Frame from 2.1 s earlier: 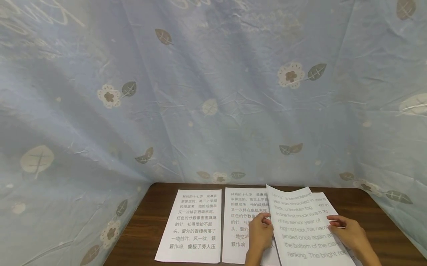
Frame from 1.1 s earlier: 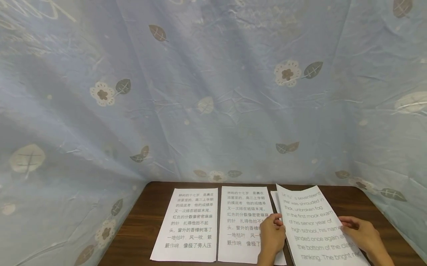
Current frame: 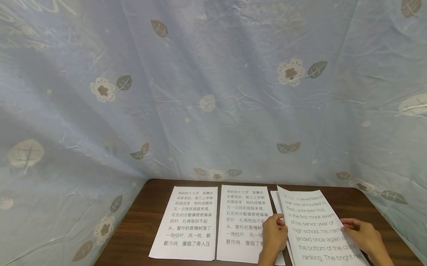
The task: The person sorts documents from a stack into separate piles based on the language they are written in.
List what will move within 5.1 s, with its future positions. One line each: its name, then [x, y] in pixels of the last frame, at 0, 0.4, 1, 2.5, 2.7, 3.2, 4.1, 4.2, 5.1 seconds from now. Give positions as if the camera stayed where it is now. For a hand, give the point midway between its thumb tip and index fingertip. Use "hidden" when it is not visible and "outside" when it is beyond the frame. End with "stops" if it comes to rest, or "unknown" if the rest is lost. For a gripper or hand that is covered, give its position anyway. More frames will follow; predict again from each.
left hand: [285, 220] [283, 220] [271, 215] [233, 209] [229, 208] [219, 207] [220, 210] stops
right hand: [340, 224] [342, 225] [328, 217] [291, 214] [285, 213] [274, 213] [273, 215] [273, 216] [270, 213]

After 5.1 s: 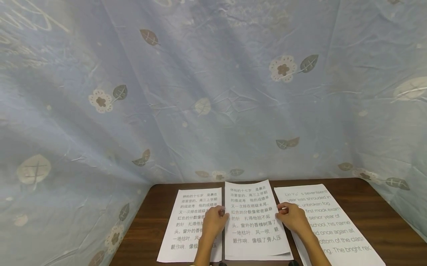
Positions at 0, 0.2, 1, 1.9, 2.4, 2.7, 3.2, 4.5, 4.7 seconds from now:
white sheet with Chinese text: [252, 216] [252, 217] [249, 215] [235, 216] [227, 217] [220, 217] [211, 217] [194, 220] [194, 220]
left hand: [226, 211] [225, 210] [222, 209] [209, 210] [200, 211] [194, 212] [185, 213] [168, 217] [168, 217]
right hand: [275, 210] [275, 210] [273, 209] [258, 209] [251, 210] [246, 210] [237, 212] [219, 216] [219, 216]

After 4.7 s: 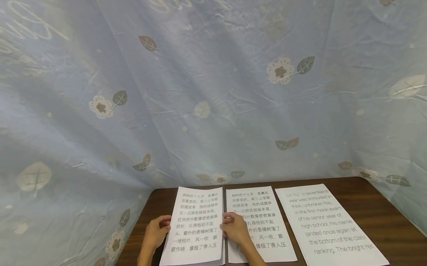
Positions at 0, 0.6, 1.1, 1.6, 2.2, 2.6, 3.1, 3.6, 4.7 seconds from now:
left hand: [170, 222] [170, 223] [169, 220] [170, 219] [184, 216] [195, 213] [210, 210] [224, 210] [228, 213]
right hand: [221, 219] [220, 221] [221, 221] [224, 220] [237, 216] [247, 216] [258, 214] [272, 213] [282, 215]

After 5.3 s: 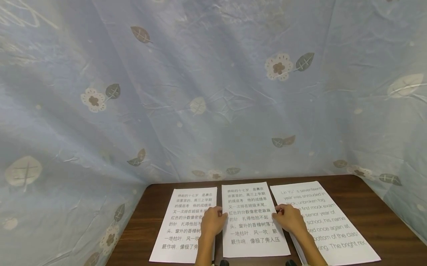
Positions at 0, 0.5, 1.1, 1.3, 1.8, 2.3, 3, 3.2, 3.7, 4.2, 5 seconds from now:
white sheet with Chinese text: [250, 217] [250, 217] [250, 216] [250, 216] [246, 216] [241, 215] [229, 214] [226, 215] [218, 216] [209, 217] [196, 219]
left hand: [224, 210] [224, 210] [222, 210] [222, 210] [218, 208] [213, 208] [201, 208] [198, 208] [191, 209] [183, 210] [170, 213]
right hand: [274, 211] [273, 211] [274, 210] [273, 210] [271, 209] [266, 209] [255, 210] [251, 210] [243, 211] [234, 213] [221, 216]

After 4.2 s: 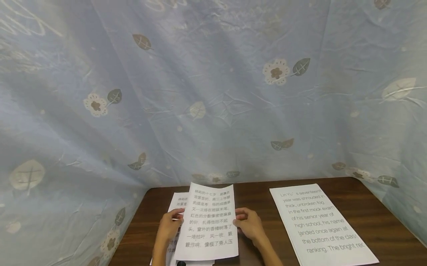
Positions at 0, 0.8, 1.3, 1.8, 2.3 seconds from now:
white sheet with Chinese text: [209, 220] [196, 221] [191, 222] [188, 222] hidden
left hand: [183, 213] [170, 216] [164, 217] [161, 217] unknown
right hand: [234, 215] [221, 219] [215, 221] [212, 221] unknown

